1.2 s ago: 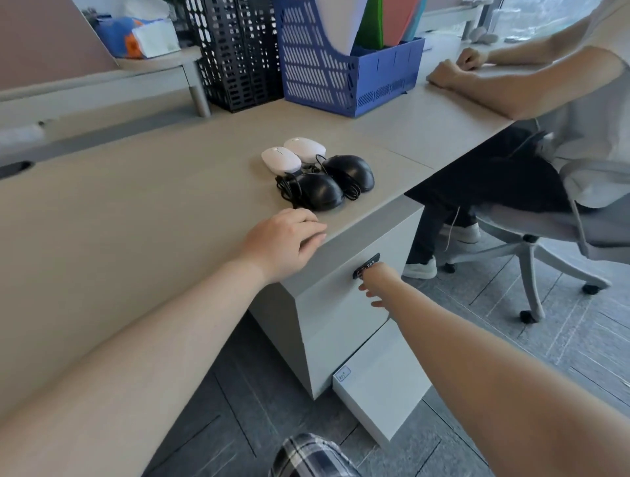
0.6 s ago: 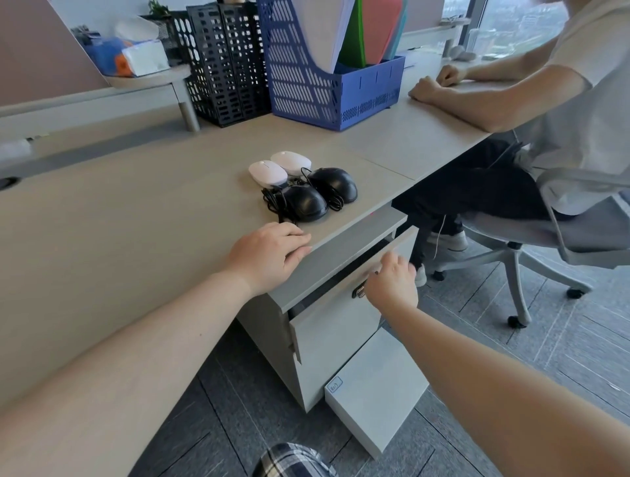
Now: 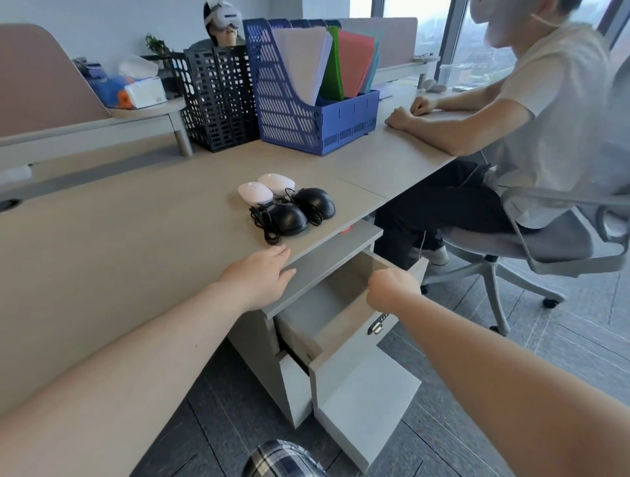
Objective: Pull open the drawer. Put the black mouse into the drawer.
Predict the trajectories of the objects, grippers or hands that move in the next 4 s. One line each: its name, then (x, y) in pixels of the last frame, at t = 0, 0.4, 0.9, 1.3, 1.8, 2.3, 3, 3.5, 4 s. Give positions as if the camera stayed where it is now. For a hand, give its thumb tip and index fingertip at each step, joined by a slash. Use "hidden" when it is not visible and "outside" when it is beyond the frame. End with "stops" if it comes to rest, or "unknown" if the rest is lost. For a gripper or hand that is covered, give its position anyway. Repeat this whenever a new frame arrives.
light grey drawer with lock: (349, 315) (369, 344) (371, 351) stops
black wired mouse: (285, 218) (285, 218) (285, 218) (285, 216) (270, 213) (295, 232) (333, 307) (321, 318) (324, 313)
black wired mouse: (314, 204) (314, 204) (314, 204) (308, 200) (310, 204) (350, 230) (385, 298) (360, 306) (357, 301)
left hand: (292, 265)/(289, 245) (292, 276)/(288, 251) (289, 245)/(282, 227) (299, 237)/(296, 203) (296, 231)/(285, 220) (311, 246)/(312, 228) (353, 316)/(354, 303) (336, 329)/(335, 313) (350, 323)/(337, 308)
right hand: (384, 293)/(383, 302) (423, 318)/(419, 324) (374, 260)/(369, 263) (311, 214)/(311, 177) (306, 215)/(311, 196) (342, 242)/(343, 219) (377, 303)/(377, 293) (357, 318)/(357, 296) (355, 310)/(353, 292)

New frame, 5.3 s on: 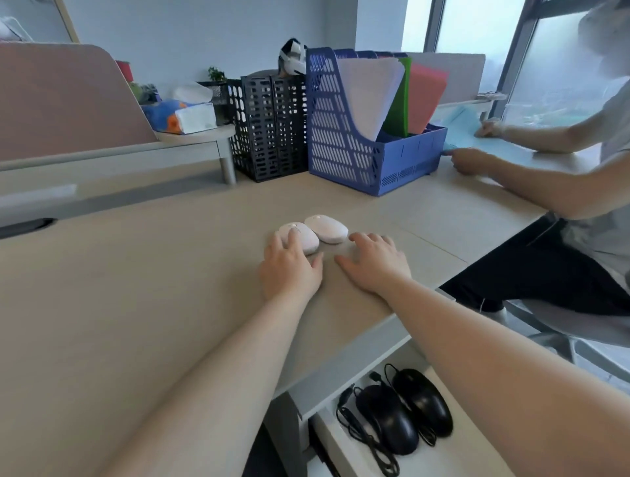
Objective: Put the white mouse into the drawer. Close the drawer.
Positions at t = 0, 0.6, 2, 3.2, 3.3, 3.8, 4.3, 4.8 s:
light grey drawer with lock: (413, 433) (413, 433) (413, 433) (413, 433) (413, 433) (426, 442) (392, 400) (381, 384)
white wireless mouse: (298, 237) (297, 239) outside outside outside outside outside hidden
white wireless mouse: (327, 229) (331, 230) outside outside outside outside outside hidden
left hand: (319, 250)/(293, 230) (327, 246)/(297, 218) outside/(430, 440) (453, 471)/(427, 434) (443, 456)/(425, 425) (403, 353)/(388, 339) (360, 299)/(338, 292) (348, 289)/(330, 266)
right hand: (339, 253)/(351, 235) (321, 234)/(328, 221) (473, 470)/(488, 462) (489, 461)/(495, 459) (522, 458)/(521, 453) (580, 471)/(564, 466) (483, 403)/(488, 413) (442, 366)/(439, 372)

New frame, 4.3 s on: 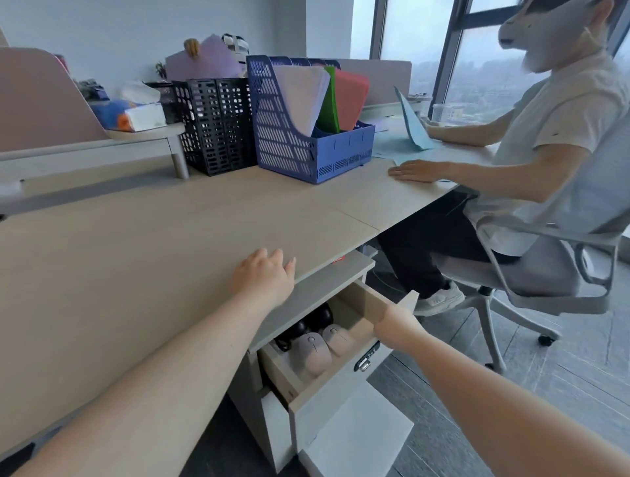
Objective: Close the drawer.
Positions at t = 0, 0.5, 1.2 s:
light grey drawer with lock: (337, 354) (329, 345) (321, 336)
left hand: (290, 256)/(276, 255) (283, 252)/(271, 238) (285, 249)/(271, 235)
right hand: (385, 327)/(385, 331) (360, 307)/(358, 312) (342, 302)/(341, 305)

